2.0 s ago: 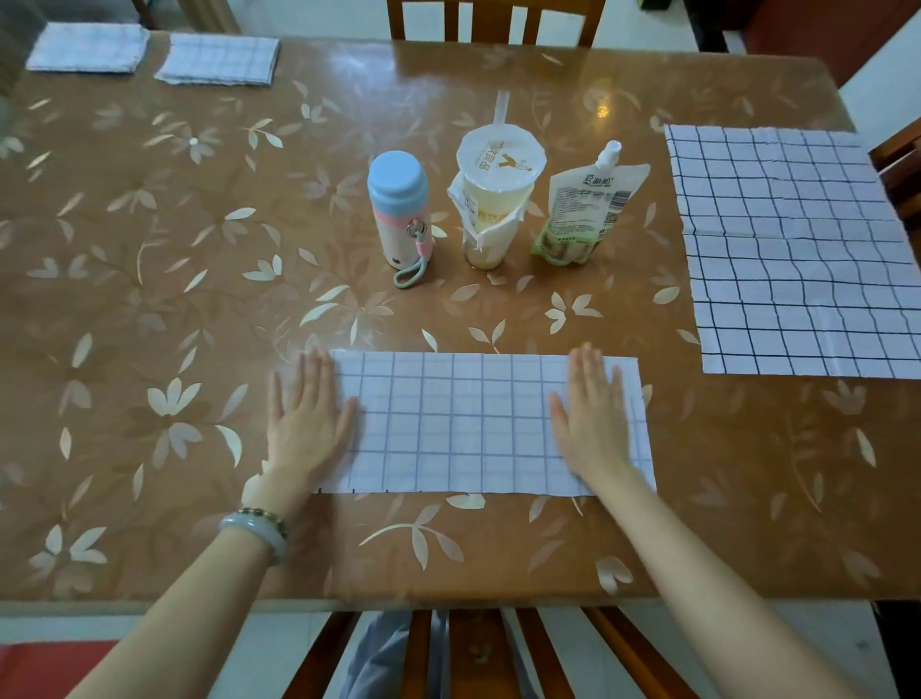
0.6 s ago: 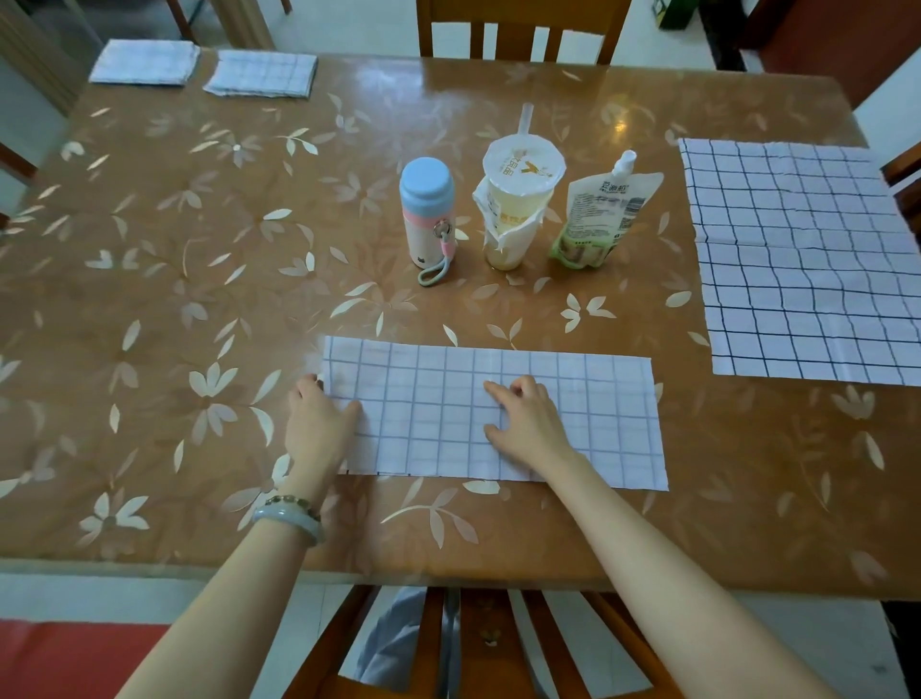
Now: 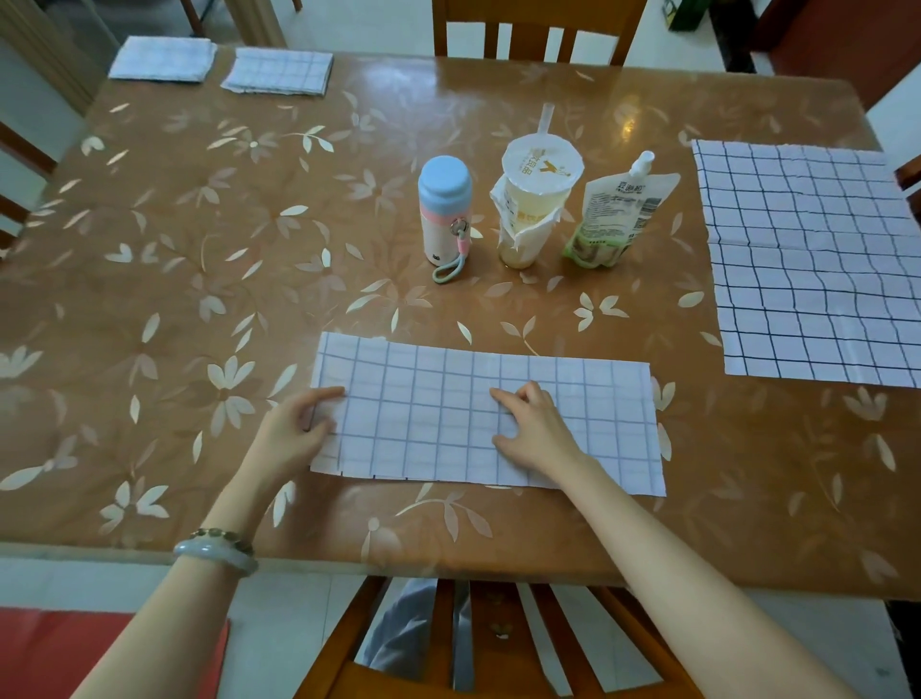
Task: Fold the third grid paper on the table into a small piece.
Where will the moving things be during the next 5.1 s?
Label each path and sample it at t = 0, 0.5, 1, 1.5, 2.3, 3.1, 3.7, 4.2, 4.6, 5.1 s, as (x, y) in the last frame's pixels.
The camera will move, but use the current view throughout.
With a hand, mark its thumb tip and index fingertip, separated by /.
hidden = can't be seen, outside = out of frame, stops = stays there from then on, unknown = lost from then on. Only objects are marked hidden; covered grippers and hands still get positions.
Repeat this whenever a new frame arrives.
white grid-patterned paper: (486, 415) (458, 427) (506, 427) (544, 426) (551, 434) stops
left hand: (328, 422)/(345, 391) (304, 420)/(319, 373) (485, 415)/(498, 339) (593, 449)/(620, 407) (526, 423)/(500, 378) (490, 418)/(458, 372) (565, 433)/(530, 389) (495, 439)/(473, 397) (499, 438)/(478, 397) (479, 435)/(483, 401)
right hand: (492, 430)/(493, 383) (457, 461)/(465, 383) (488, 433)/(503, 374) (629, 404)/(612, 412) (620, 415)/(632, 390) (588, 404)/(600, 371) (586, 405)/(599, 374) (582, 417)/(584, 371) (546, 440)/(548, 399) (543, 440)/(544, 398)

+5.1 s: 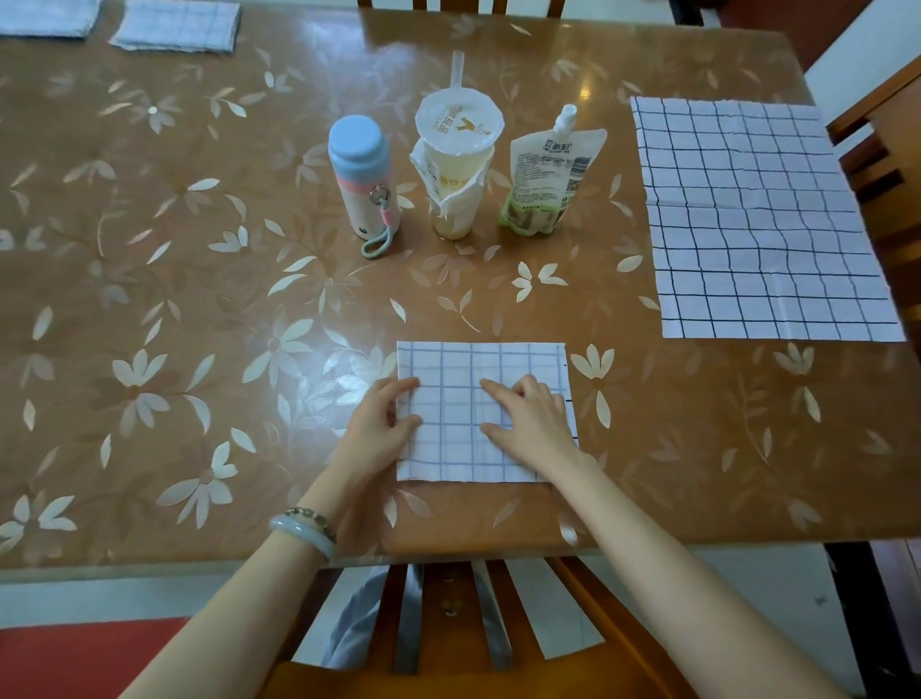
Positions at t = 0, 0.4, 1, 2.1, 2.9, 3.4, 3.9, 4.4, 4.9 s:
white grid-patterned paper: (482, 411) (402, 420) (389, 420) (441, 404) (444, 420) stops
left hand: (416, 417)/(419, 381) (335, 426)/(338, 385) (333, 445)/(333, 373) (488, 442)/(487, 388) (438, 400)/(424, 362) (425, 435)/(412, 393) (414, 465)/(402, 416) (436, 438)/(391, 373) (435, 409)/(438, 401)
right hand: (482, 416)/(483, 373) (405, 425)/(406, 378) (397, 450)/(401, 351) (498, 430)/(486, 392) (449, 396)/(460, 357) (458, 427)/(474, 379) (467, 448)/(488, 403) (470, 452)/(490, 406) (480, 403)/(494, 364)

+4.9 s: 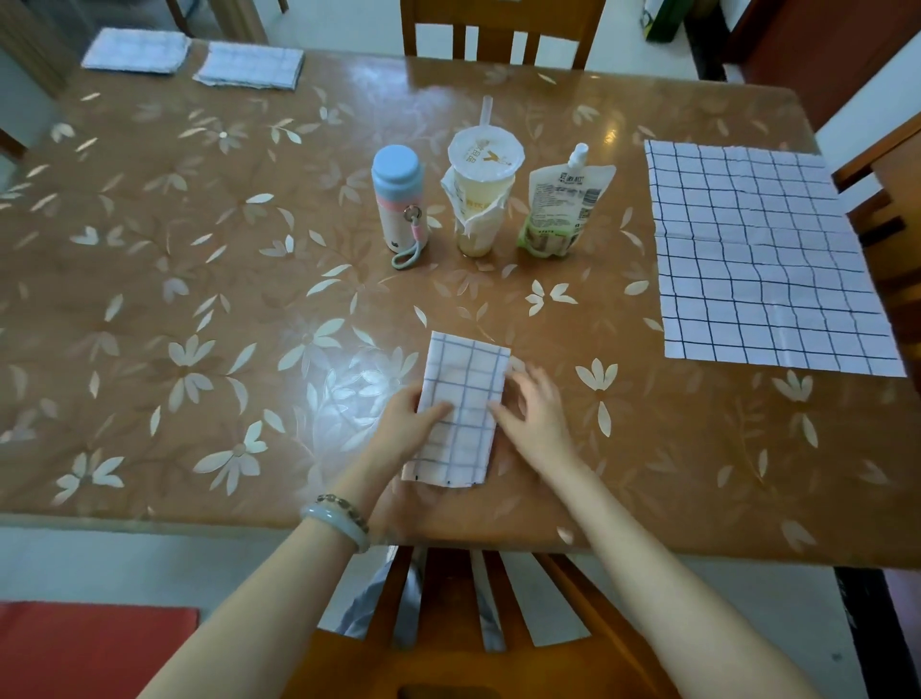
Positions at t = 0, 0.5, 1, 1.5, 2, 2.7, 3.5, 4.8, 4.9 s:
white grid-patterned paper: (459, 409) (385, 467) (386, 432) (660, 613) outside outside outside outside outside
left hand: (447, 402)/(450, 396) (377, 469)/(381, 446) (318, 440)/(327, 440) (570, 557)/(570, 554) outside outside outside outside outside
right hand: (488, 400)/(504, 367) (423, 401)/(421, 400) (455, 415)/(457, 413) (744, 694)/(746, 679) outside outside outside outside outside

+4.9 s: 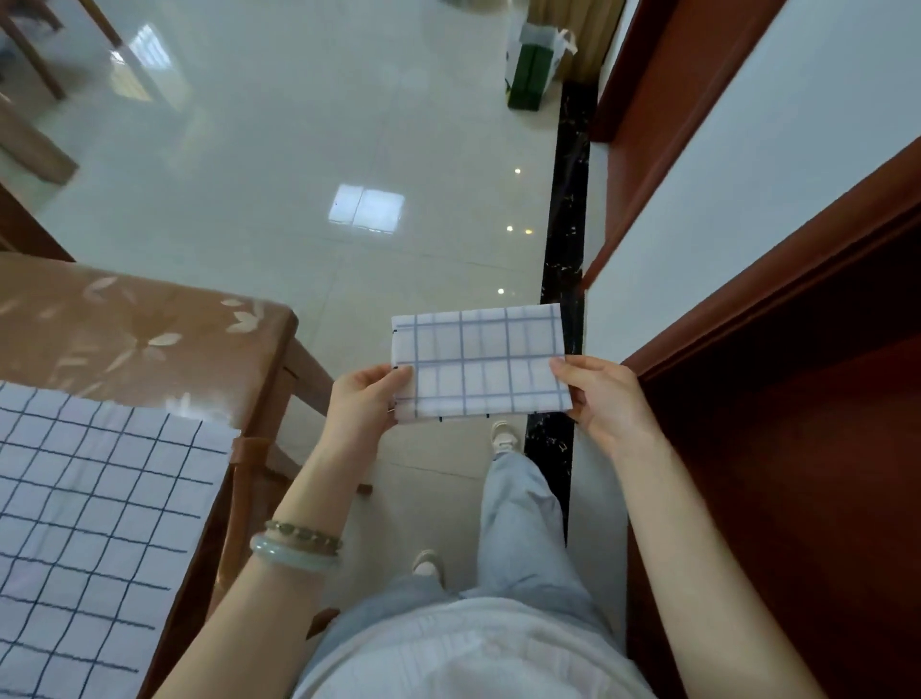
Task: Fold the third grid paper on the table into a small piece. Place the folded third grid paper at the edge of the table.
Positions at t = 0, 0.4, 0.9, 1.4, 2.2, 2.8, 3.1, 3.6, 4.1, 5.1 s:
white grid-patterned paper: (479, 362) (484, 209) (344, 128) (172, 57) outside outside outside outside outside outside
left hand: (410, 371)/(419, 375) (428, 233)/(436, 230) (304, 157)/(306, 149) (136, 91)/(140, 84) outside outside outside outside outside outside
right hand: (548, 365)/(547, 362) (540, 195)/(536, 195) (385, 104)/(383, 104) (208, 23)/(205, 24) outside outside outside outside outside outside

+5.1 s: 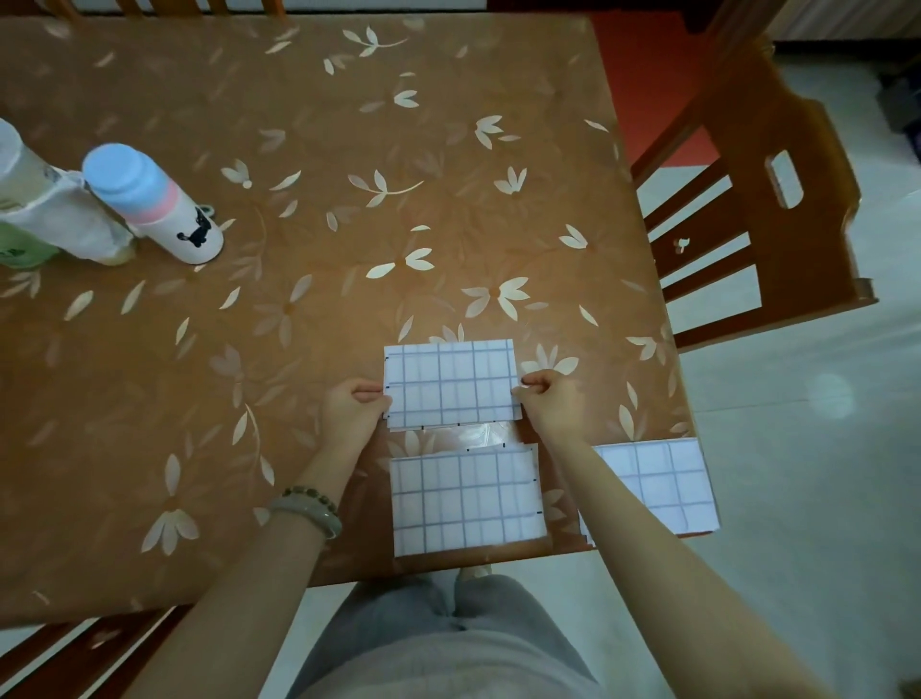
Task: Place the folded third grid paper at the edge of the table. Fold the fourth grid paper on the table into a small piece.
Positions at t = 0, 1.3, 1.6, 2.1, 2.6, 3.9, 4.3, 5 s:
left hand: (388, 402)/(386, 389) (445, 695)/(302, 592) outside/(286, 595) outside/(354, 572) outside/(462, 571) unknown
right hand: (520, 393)/(519, 384) (614, 668)/(669, 540) (602, 684)/(672, 557) (636, 698)/(735, 574) outside/(849, 644) outside outside unknown

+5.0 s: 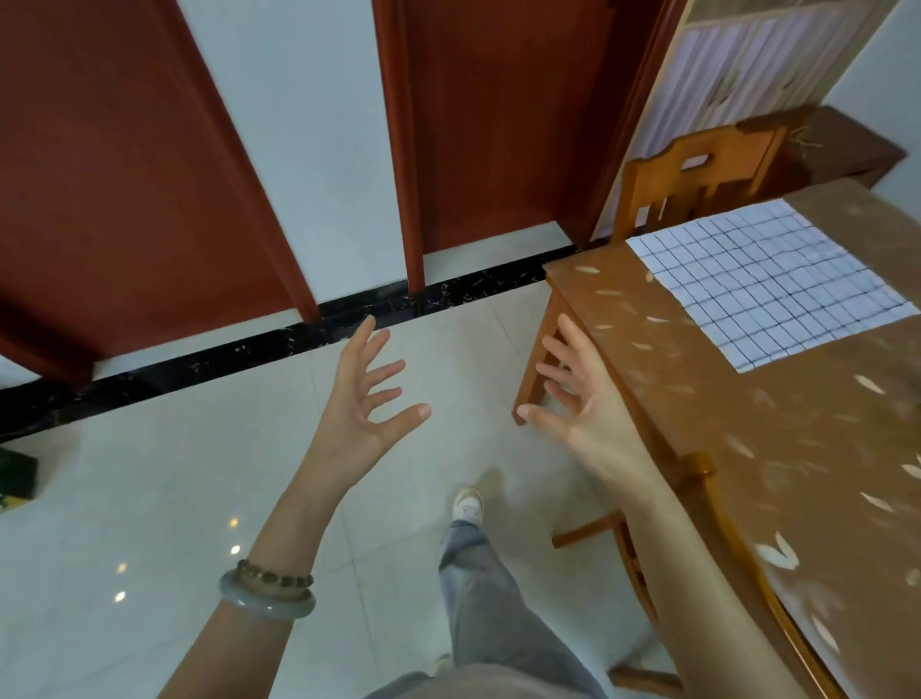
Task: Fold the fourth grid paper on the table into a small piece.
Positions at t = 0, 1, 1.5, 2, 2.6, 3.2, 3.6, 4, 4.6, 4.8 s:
left hand: (430, 409)/(377, 316) (461, 109)/(445, 68) (509, 53)/(517, 26) (626, 41)/(645, 25) (746, 41)/(789, 24) (807, 67)/(880, 55) (824, 95)/(901, 99) (828, 175)/(910, 179) (893, 285)/(908, 303) (897, 301)/(914, 319)
right hand: (515, 408)/(554, 317) (506, 119)/(544, 80) (539, 75)/(586, 49) (644, 66)/(697, 47) (742, 72)/(803, 62) (780, 83)/(833, 78) (778, 121)/(824, 121) (798, 184)/(848, 194) (755, 336)/(773, 357) (743, 350)/(760, 368)

